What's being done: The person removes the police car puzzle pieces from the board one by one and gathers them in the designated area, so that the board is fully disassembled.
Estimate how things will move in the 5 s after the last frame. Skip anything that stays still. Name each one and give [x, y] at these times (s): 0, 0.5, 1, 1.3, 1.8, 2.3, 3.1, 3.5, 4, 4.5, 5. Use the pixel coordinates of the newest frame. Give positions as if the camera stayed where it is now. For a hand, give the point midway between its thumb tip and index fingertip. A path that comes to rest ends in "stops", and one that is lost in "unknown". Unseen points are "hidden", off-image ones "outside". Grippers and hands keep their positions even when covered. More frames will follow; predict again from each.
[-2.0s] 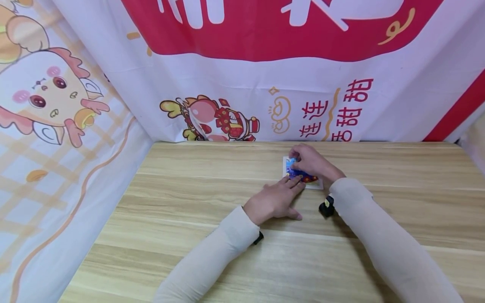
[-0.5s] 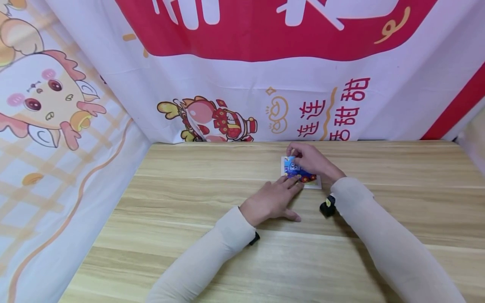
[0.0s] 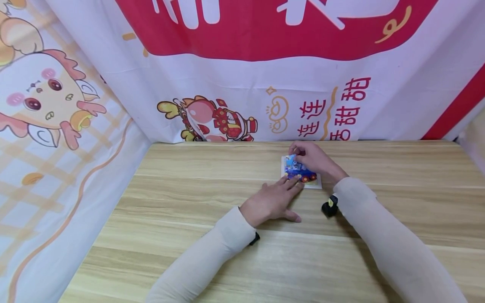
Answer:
light blue corner puzzle piece: [292, 160] [299, 156] [320, 151] [331, 149] [336, 150] stops
right hand: [288, 156] [296, 151] [317, 146] [329, 144] [334, 145] [334, 145] [334, 147] [334, 148] [335, 147] [321, 144] [299, 156]

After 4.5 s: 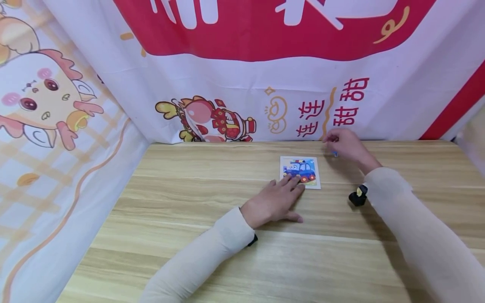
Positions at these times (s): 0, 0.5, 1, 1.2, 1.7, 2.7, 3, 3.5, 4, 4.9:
right hand: [319, 144] [298, 156] [292, 159] stops

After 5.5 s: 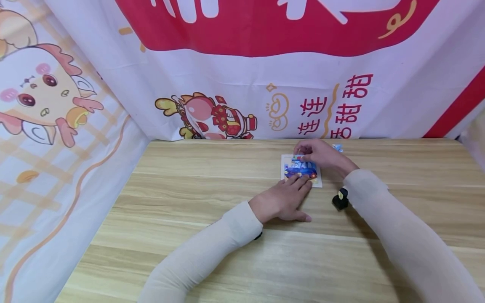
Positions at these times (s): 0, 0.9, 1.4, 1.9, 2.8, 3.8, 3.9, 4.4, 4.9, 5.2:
puzzle piece with police siren: [299, 158] [298, 159] [297, 157] [305, 153] [349, 148] [357, 149] stops
right hand: [293, 156] [293, 157] [293, 155] [299, 150] [344, 146] [352, 145] stops

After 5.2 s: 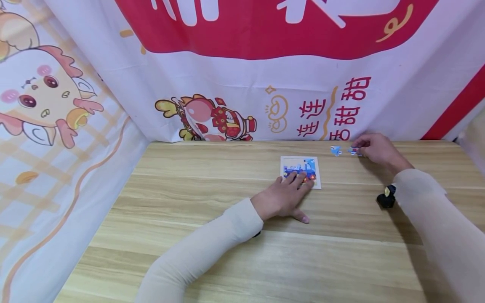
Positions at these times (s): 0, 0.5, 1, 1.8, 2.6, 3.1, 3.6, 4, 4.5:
right hand: [351, 149] [340, 150] [316, 156] [301, 164] [302, 165] [303, 165] stops

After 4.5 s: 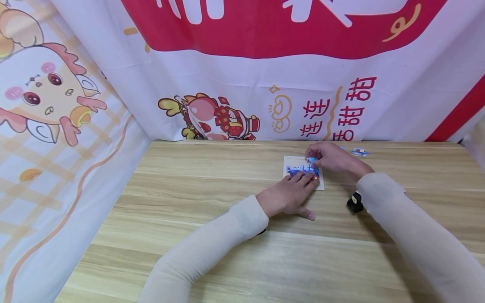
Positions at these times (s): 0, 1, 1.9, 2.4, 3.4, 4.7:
sky blue corner puzzle piece: [312, 161] [312, 158] [341, 149] [365, 147] [385, 154] [383, 154]
right hand: [304, 162] [306, 157] [336, 148] [361, 143] [384, 150] [380, 151]

